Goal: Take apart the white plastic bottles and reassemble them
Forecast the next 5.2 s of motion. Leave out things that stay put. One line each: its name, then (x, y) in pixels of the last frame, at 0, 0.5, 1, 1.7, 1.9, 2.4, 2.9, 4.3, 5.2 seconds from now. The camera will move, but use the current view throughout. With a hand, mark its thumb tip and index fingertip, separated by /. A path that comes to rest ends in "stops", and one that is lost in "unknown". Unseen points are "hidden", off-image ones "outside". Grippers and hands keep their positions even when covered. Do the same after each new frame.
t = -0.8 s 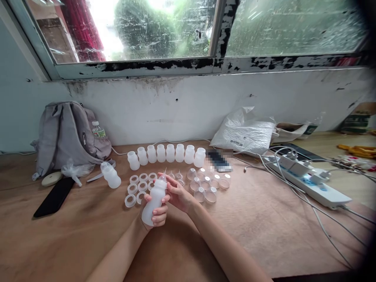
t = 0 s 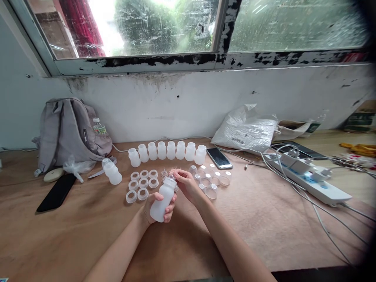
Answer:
white plastic bottle body: (162, 201) (163, 201) (165, 200) (172, 198) (174, 195) (158, 187) (124, 164) stops
white plastic screw ring: (170, 183) (171, 183) (172, 181) (175, 174) (177, 171) (177, 173) (177, 175) (164, 189) (159, 194)
clear silicone nipple: (173, 176) (173, 176) (175, 174) (180, 171) (182, 170) (182, 172) (181, 174) (167, 186) (164, 192)
left hand: (162, 197)/(172, 200) (164, 199)/(175, 198) (165, 187)/(177, 192) (175, 197)/(176, 186) (179, 202)/(175, 184) (156, 183)/(155, 184) (127, 158)/(125, 161) (165, 193)/(163, 183) (162, 198)/(164, 185)
right hand: (175, 174)/(173, 176) (176, 171)/(175, 174) (178, 169)/(176, 175) (185, 166)/(182, 166) (186, 166)/(184, 166) (187, 166)/(186, 167) (183, 168)/(181, 170) (166, 184)/(166, 187) (167, 195)/(162, 190)

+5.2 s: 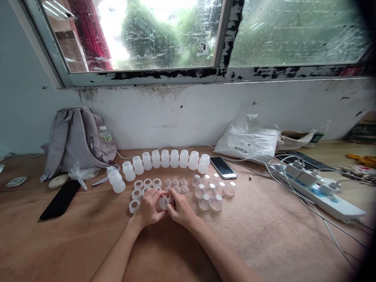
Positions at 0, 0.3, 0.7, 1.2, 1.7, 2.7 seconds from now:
clear silicone nipple: (167, 201) (171, 213) (181, 199) (185, 199) (186, 198) (182, 200)
left hand: (166, 207)/(168, 195) (161, 215)/(165, 203) (160, 209)/(160, 200) (159, 205)/(156, 192) (159, 203)/(158, 193) (123, 182)/(114, 181)
right hand: (171, 204)/(166, 200) (177, 217)/(170, 210) (183, 202)/(182, 198) (190, 201)/(189, 199) (189, 197)/(189, 197) (183, 204)/(178, 197)

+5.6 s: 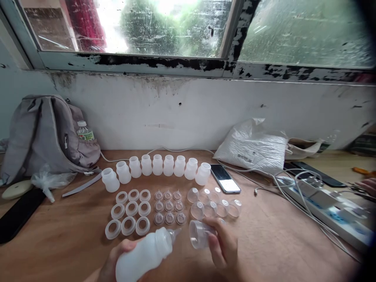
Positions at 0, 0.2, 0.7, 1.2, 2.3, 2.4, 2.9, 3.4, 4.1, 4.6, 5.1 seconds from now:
white plastic bottle body: (140, 259) (142, 257) (145, 254) (147, 256) (132, 268) (125, 261) (126, 255) (108, 243) (92, 189) stops
white plastic screw ring: (163, 242) (164, 238) (157, 229) (156, 228) (148, 243) (141, 233) (147, 234) (136, 232) (148, 223) (138, 245) (132, 229)
clear silicone nipple: (175, 233) (173, 230) (163, 215) (162, 214) (158, 228) (151, 221) (156, 224) (145, 225) (155, 218) (143, 232) (140, 229)
clear plastic bottle cap: (200, 234) (197, 219) (237, 235) (233, 229) stops
left hand: (136, 240)/(159, 251) (137, 239)/(156, 249) (142, 248)/(156, 248) (144, 255)/(156, 250) (131, 243)/(149, 270) (124, 239)/(141, 265) (129, 232)/(147, 255) (112, 225)/(119, 248) (101, 193)/(94, 184) (104, 194)/(81, 179) (133, 238)/(132, 221)
right hand: (209, 231)/(202, 223) (204, 231)/(206, 218) (237, 236)/(241, 222) (237, 232)/(242, 222) (144, 234)/(148, 235) (145, 234)/(145, 226) (154, 217)/(159, 223) (148, 225)/(149, 227) (153, 217)/(152, 219) (141, 231)/(146, 237) (141, 235)/(144, 237)

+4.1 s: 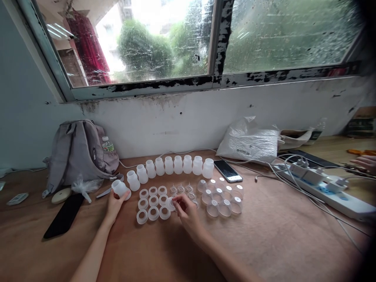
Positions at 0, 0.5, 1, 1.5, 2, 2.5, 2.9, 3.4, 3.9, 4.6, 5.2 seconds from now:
white plastic screw ring: (171, 204) (167, 220) (161, 210) (159, 213) (163, 220) (162, 222) (140, 204) (132, 204) stops
clear silicone nipple: (176, 202) (168, 212) (165, 210) (164, 213) (167, 217) (167, 219) (171, 213) (176, 212) (186, 215) (197, 213) (199, 214)
left hand: (128, 192)/(121, 186) (131, 192)/(112, 181) (161, 219)/(159, 205) (159, 221)/(161, 211) (162, 223)/(165, 214) (164, 227)/(166, 215) (143, 207)/(143, 201) (135, 204)/(133, 204) (136, 204)/(134, 199) (147, 212)/(149, 208) (171, 224)/(170, 218)
right hand: (174, 201)/(173, 203) (167, 212)/(171, 216) (167, 214)/(170, 216) (165, 216)/(162, 211) (169, 220)/(166, 217) (170, 222)/(166, 220) (175, 220)/(169, 217) (178, 217)/(172, 211) (191, 220)/(186, 213) (200, 217)/(198, 204) (179, 212)/(177, 205)

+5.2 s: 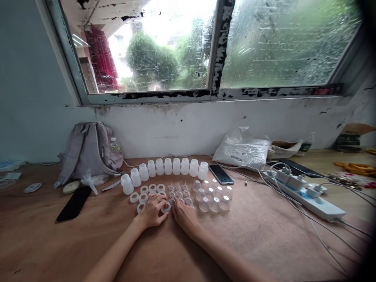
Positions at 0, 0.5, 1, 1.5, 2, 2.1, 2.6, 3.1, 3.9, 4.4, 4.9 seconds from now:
white plastic screw ring: (166, 208) (164, 204) (169, 210) (168, 211) (169, 210) (170, 210) (176, 207) (173, 210) (165, 207) (164, 209) (167, 211)
clear silicone nipple: (173, 202) (170, 212) (170, 209) (169, 209) (170, 207) (171, 207) (175, 204) (173, 207) (167, 206) (167, 209) (171, 210)
left hand: (167, 214)/(166, 209) (164, 209)/(166, 206) (170, 213)/(173, 205) (172, 217)/(173, 204) (166, 203)/(168, 204) (168, 203)/(170, 206) (174, 208)/(174, 201) (170, 212)/(171, 211) (163, 204)/(165, 201) (166, 203)/(167, 204) (144, 189)/(140, 183)
right hand: (175, 206)/(173, 200) (173, 216)/(170, 213) (177, 212)/(172, 204) (177, 212)/(172, 205) (175, 212)/(170, 204) (176, 211)/(171, 205) (177, 206)/(176, 202) (176, 211)/(175, 208) (173, 206)/(168, 202) (172, 213)/(171, 216) (176, 213)/(177, 218)

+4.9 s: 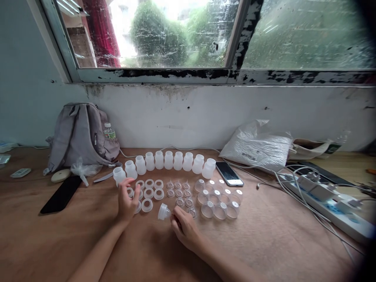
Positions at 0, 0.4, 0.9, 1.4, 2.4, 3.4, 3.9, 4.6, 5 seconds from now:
white plastic screw ring: (163, 212) (163, 209) (172, 198) (170, 200) (173, 201) (172, 202) (174, 207) (180, 210) (179, 214)
white plastic bottle body: (120, 175) (120, 177) (151, 194) (156, 201) (157, 202) (157, 205) (158, 209) (165, 215) (163, 217)
clear silicone nipple: (169, 213) (169, 211) (178, 200) (176, 201) (180, 202) (179, 203) (180, 206) (185, 210) (186, 214)
left hand: (138, 187)/(134, 180) (129, 179)/(111, 174) (147, 198)/(149, 186) (151, 204)/(155, 192) (154, 209)/(155, 194) (154, 212)/(157, 199) (157, 216)/(160, 201) (164, 222)/(167, 205) (161, 206)/(166, 210)
right hand: (174, 218)/(174, 224) (173, 215)/(173, 223) (183, 204)/(179, 202) (182, 204)/(177, 199) (187, 204)/(181, 201) (185, 205)/(180, 202) (184, 203)/(190, 216) (179, 204)/(181, 212) (178, 219)/(179, 208)

